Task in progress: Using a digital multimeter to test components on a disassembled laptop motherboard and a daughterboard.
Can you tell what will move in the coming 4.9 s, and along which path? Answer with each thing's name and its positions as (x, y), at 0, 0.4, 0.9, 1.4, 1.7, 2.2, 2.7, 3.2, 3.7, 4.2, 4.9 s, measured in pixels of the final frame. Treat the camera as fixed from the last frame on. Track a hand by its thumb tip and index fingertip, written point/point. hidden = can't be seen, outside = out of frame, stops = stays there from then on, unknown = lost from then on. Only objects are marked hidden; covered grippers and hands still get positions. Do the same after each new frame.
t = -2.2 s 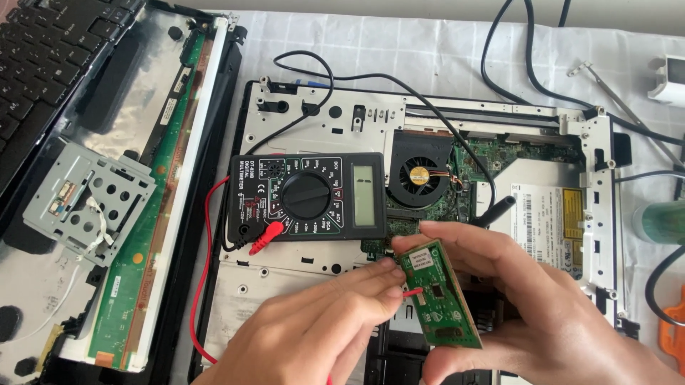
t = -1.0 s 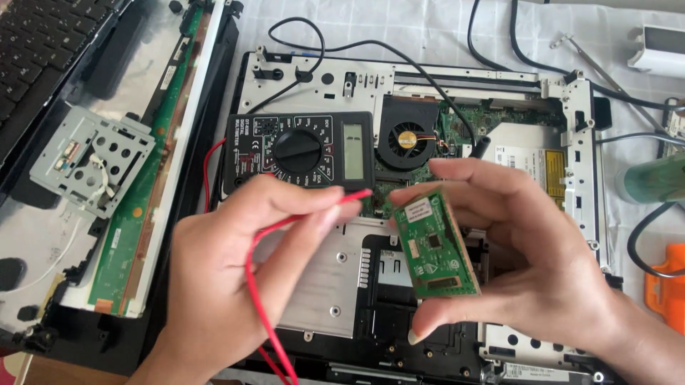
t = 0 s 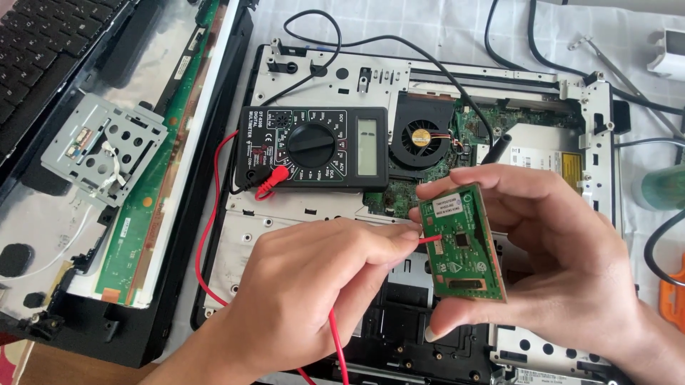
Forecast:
small green circuit board: (462, 243) (463, 240) (464, 236) (465, 233) (474, 242) (464, 250) (444, 249) (431, 264) (431, 260) (427, 260) (424, 267)
red test probe with lead: (427, 240) (429, 240) (431, 240) (434, 247) (410, 226) (443, 266) (429, 245) (421, 249) (419, 244) (417, 243) (427, 253)
left hand: (395, 252)/(404, 253) (398, 256)/(405, 255) (387, 256)/(404, 257) (395, 260)/(409, 259) (365, 244)/(379, 243) (397, 272)/(420, 271) (385, 252)/(409, 243) (388, 244)/(401, 242) (385, 239)/(401, 236) (368, 257)/(402, 237) (396, 247)/(410, 242)
right hand: (442, 342)/(463, 185) (445, 339)/(463, 184) (444, 331)/(462, 181) (446, 327)/(462, 177) (474, 330)/(455, 178) (456, 276)/(440, 206) (446, 296)/(412, 210) (442, 291)/(410, 258) (446, 290)/(410, 240) (446, 291)/(404, 227) (441, 332)/(409, 241)

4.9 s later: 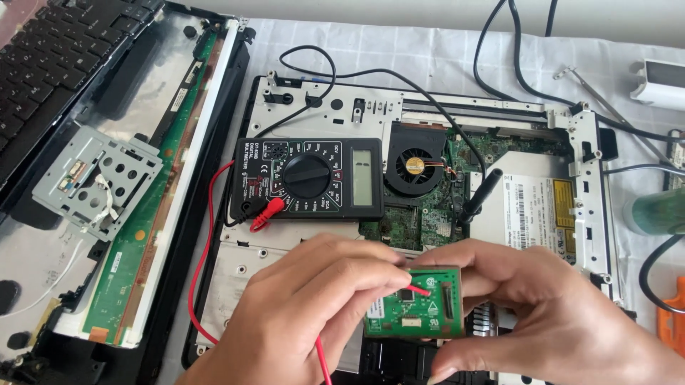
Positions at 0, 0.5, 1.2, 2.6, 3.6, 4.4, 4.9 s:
small green circuit board: (415, 303) (383, 267) stops
red test probe with lead: (417, 290) (390, 250) (382, 247) (371, 253) (377, 250) stops
black test probe with lead: (482, 194) (481, 190) (506, 187) (515, 187) stops
left hand: (386, 283)/(401, 279) (367, 254)/(376, 244) (360, 249)/(371, 241) (300, 267)/(360, 254) (323, 277)/(366, 256) (337, 281)/(368, 254) (359, 311)/(371, 252)
right hand: (435, 369)/(401, 272) (464, 221)/(491, 222) (484, 210)/(498, 215) (486, 212)/(492, 205) stops

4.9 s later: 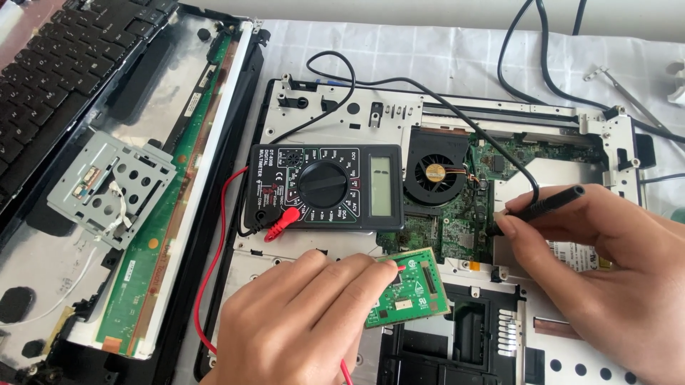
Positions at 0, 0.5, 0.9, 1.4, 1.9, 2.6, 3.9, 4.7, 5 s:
small green circuit board: (406, 287) (406, 287) (406, 287) (406, 287) (414, 299) hidden (395, 302) stops
red test probe with lead: (400, 268) (400, 269) (398, 268) (401, 271) (415, 274) (370, 241) (367, 278) (374, 299) (374, 297)
black test probe with lead: (546, 204) (542, 203) (542, 204) (542, 205) (536, 205) (529, 204) (544, 203) stops
left hand: (382, 348)/(388, 269) (368, 335)/(389, 271) (329, 282)/(384, 271) (369, 324)/(388, 273) (356, 346)/(419, 306) (356, 303)/(391, 253) (335, 286)/(359, 272) (339, 310)/(370, 302) (339, 309)/(367, 299)
right hand: (508, 225)/(517, 216) (511, 222)/(515, 217) (509, 224)/(516, 217) (507, 226)/(515, 217) (506, 227)/(519, 235) (502, 229)/(514, 227) (506, 222)/(514, 217) stops

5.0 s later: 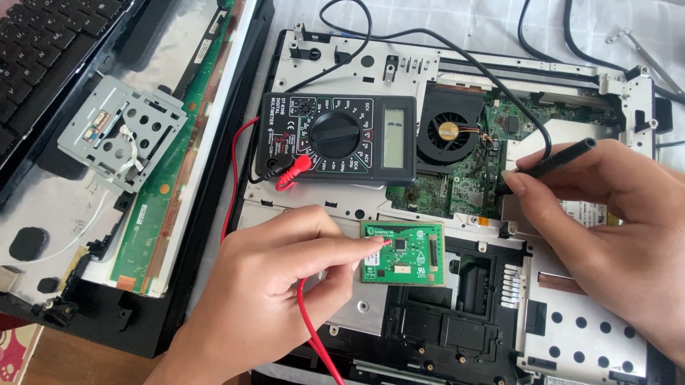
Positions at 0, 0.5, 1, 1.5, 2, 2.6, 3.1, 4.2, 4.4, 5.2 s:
red test probe with lead: (385, 244) (387, 244) (385, 247) (381, 249) (383, 247) (294, 173) (297, 164) (271, 28) (256, 32) (249, 41)
black test probe with lead: (554, 160) (555, 162) (556, 162) (554, 162) (552, 166) (551, 168) (550, 167) (516, 157) (520, 155) (543, 141)
black digital multimeter: (336, 137) (336, 137) (336, 137) (336, 137) (336, 137) (336, 137) (336, 137) (334, 133) (323, 131) (322, 138)
left hand: (350, 257)/(379, 244) (351, 260)/(380, 248) (351, 262)/(377, 256) (354, 264)/(377, 263) (353, 263)/(377, 266) (277, 196)/(286, 183) (269, 188)/(281, 167) (326, 148)/(286, 48) (352, 174)/(269, 43) (341, 171)/(257, 57)
right hand: (515, 182)/(523, 180) (514, 183)/(522, 183) (516, 182)/(523, 180) (517, 184)/(522, 174) (517, 183)/(524, 174) (515, 186)/(522, 176) (517, 183)/(525, 177) (505, 182)/(552, 127) (379, 145)/(378, 126) (424, 128)/(439, 42)

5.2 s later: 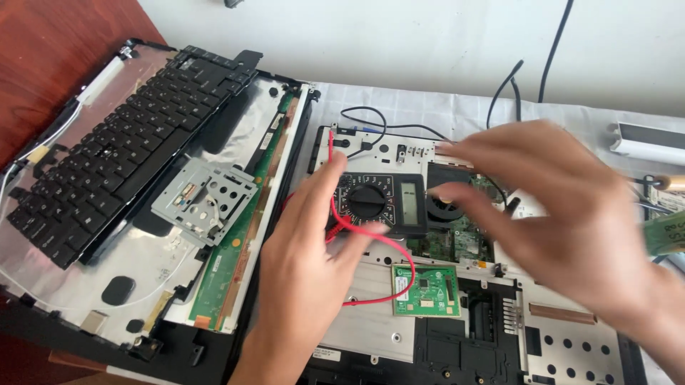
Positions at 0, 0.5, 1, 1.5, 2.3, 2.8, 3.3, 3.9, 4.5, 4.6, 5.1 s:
red test probe with lead: (331, 147) (367, 191) (332, 157) (332, 161) (370, 186) (418, 276) (424, 272) (426, 277) (428, 280) (428, 281) (415, 260)
black test probe with lead: (511, 205) (509, 215) (508, 218) (508, 218) (508, 218) (505, 218) stops
black digital multimeter: (369, 203) (384, 203) (366, 204) (359, 204) (378, 204) stops
left hand: (381, 225)/(340, 157) (344, 225)/(362, 204) (375, 232)/(333, 166) (365, 237)/(334, 169) (354, 231)/(364, 203) (403, 282)/(411, 259) (395, 284)/(410, 270) (392, 285)/(414, 272) (387, 281)/(415, 271) (394, 283)/(415, 276) (391, 264)/(402, 260)
right hand: (440, 198)/(446, 152) (481, 236)/(488, 198) (374, 209)/(380, 198) (366, 199)/(389, 217) (506, 174)/(534, 123) (487, 240)/(517, 246) stops

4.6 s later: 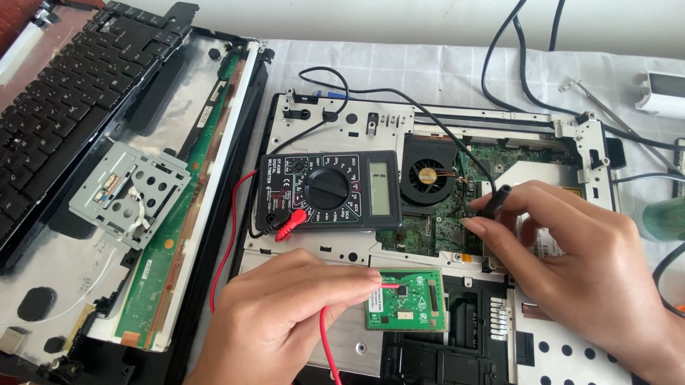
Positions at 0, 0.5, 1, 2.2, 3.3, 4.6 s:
red test probe with lead: (390, 286) (373, 261) (373, 261) (399, 128) (384, 196) hidden
black digital multimeter: (329, 190) (328, 189) (331, 201) (349, 198) (349, 198) (309, 208)
left hand: (349, 288)/(372, 281) (344, 266)/(355, 262) (347, 269)/(355, 264) (377, 114)/(395, 109) (343, 181)/(367, 184) (330, 249)/(278, 183)
right hand: (477, 227)/(504, 238) (476, 230)/(505, 237) (475, 229)/(506, 239) (484, 235)/(497, 229) (482, 236)/(482, 220) (321, 206)/(314, 206)

